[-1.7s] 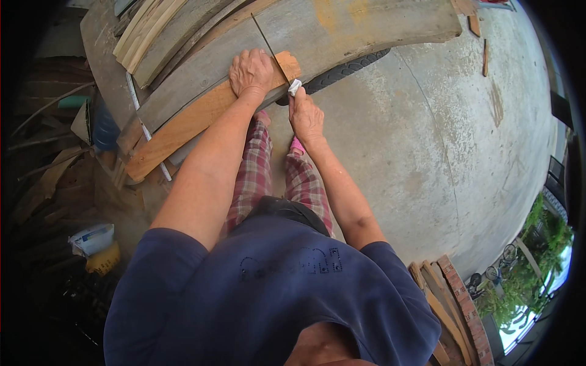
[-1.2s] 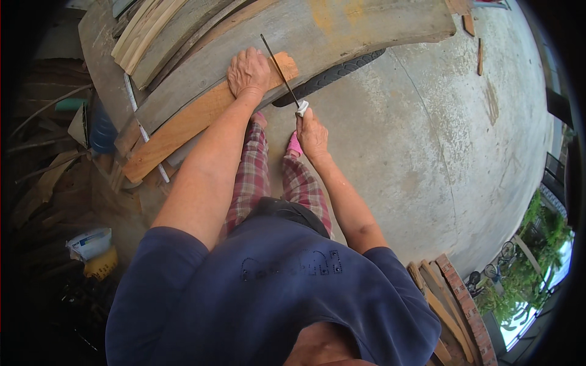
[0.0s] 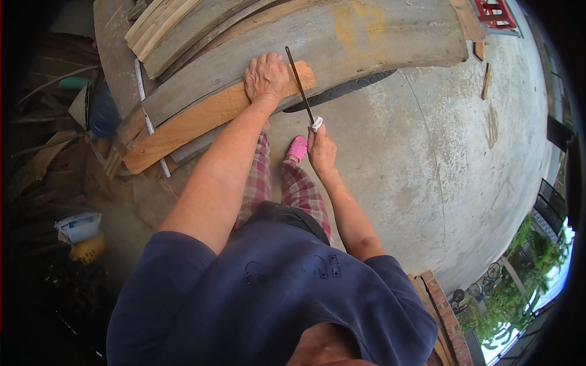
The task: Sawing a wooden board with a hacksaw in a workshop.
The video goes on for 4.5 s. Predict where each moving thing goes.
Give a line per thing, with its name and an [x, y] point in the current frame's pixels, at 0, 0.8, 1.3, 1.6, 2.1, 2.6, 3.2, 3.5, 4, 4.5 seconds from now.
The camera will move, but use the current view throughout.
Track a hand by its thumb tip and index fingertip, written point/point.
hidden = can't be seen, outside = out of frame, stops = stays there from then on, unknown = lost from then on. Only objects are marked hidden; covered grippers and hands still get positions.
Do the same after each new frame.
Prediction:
hacksaw blade with white wrapped grip: [301, 90] [293, 86] [300, 89] [293, 74] [294, 68] [297, 77] [301, 62] [305, 74] [297, 79] [293, 67]
right hand: [307, 126]/[314, 127] [300, 123]/[306, 121] [305, 127]/[311, 127] [303, 112]/[311, 111] [303, 111]/[312, 110] [306, 117]/[313, 115] [312, 104]/[318, 103] [308, 115]/[316, 113] [304, 121]/[312, 122] [302, 113]/[309, 114]

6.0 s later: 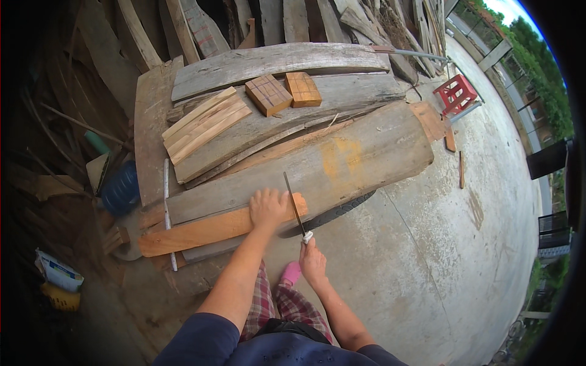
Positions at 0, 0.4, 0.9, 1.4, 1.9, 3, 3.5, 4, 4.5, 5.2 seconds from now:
hacksaw blade with white wrapped grip: [296, 209] [296, 206] [292, 189] [294, 196] [296, 217] [293, 191] [295, 205] [298, 221] stops
right hand: [302, 242]/[309, 243] [303, 243]/[308, 244] [301, 228]/[306, 230] [300, 233]/[306, 234] [302, 250]/[308, 251] [300, 230]/[307, 231] [302, 242]/[308, 243] [301, 254]/[308, 254] [303, 252]/[309, 252] [302, 248]/[307, 249]

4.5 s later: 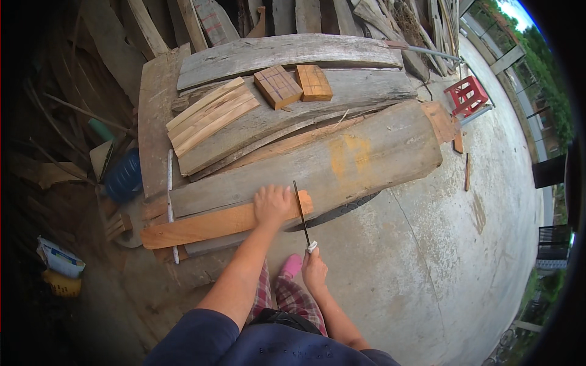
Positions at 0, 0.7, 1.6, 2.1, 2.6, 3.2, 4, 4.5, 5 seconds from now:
hacksaw blade with white wrapped grip: [302, 217] [301, 215] [303, 220] [301, 209] [300, 198] [299, 197] [301, 197] [303, 219] [302, 205]
right hand: [305, 250]/[311, 250] [304, 246]/[309, 247] [305, 248]/[310, 249] [304, 245]/[309, 245] [303, 237]/[309, 236] [301, 232]/[307, 233] [302, 235]/[308, 235] [306, 249]/[312, 249] [305, 241]/[310, 241]

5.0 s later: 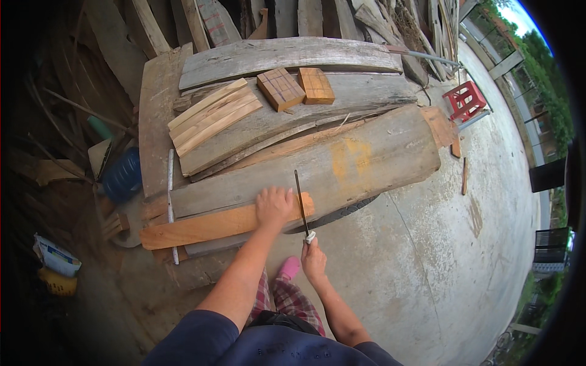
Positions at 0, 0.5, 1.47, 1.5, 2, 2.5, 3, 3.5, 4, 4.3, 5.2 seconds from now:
hacksaw blade with white wrapped grip: [302, 207] [301, 191] [304, 222] [305, 225] [304, 218] [304, 197] [301, 188] [301, 197] [304, 212] [302, 191] [300, 200]
right hand: [305, 242]/[310, 242] [304, 233]/[309, 231] [304, 246]/[309, 247] [304, 251]/[309, 252] [305, 249]/[310, 249] [303, 238]/[309, 236] [303, 230]/[308, 231] [303, 235]/[308, 234] [308, 244]/[309, 242] [305, 232]/[308, 231] [305, 235]/[308, 236]

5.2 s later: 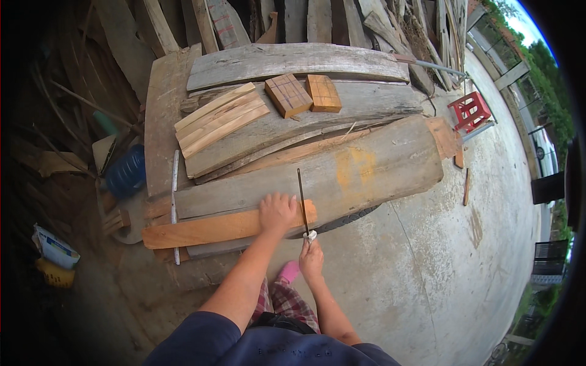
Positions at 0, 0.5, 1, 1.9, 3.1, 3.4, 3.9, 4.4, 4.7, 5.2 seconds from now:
hacksaw blade with white wrapped grip: [303, 206] [306, 224] [305, 220] [304, 211] [306, 218] [301, 214] [314, 204] [305, 204] stops

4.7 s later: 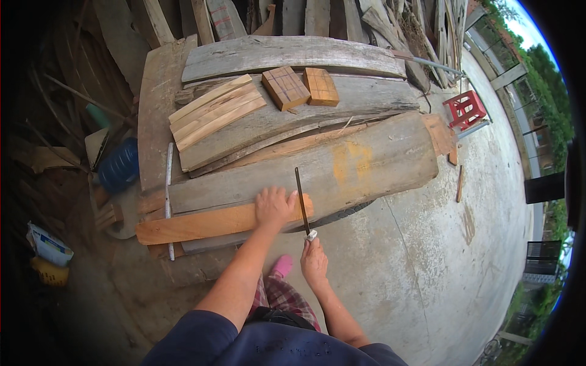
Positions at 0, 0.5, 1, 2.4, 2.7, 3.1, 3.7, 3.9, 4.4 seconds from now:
hacksaw blade with white wrapped grip: [303, 205] [303, 200] [305, 185] [304, 217] [305, 194] [304, 192] [306, 220] [304, 187] [305, 209]
right hand: [305, 239]/[311, 241] [305, 235]/[311, 237] [305, 226]/[310, 228] [304, 248]/[308, 246] [305, 235]/[308, 232] [306, 234]/[308, 235] [307, 248]/[309, 249] [306, 229]/[310, 229] [307, 244]/[310, 242]

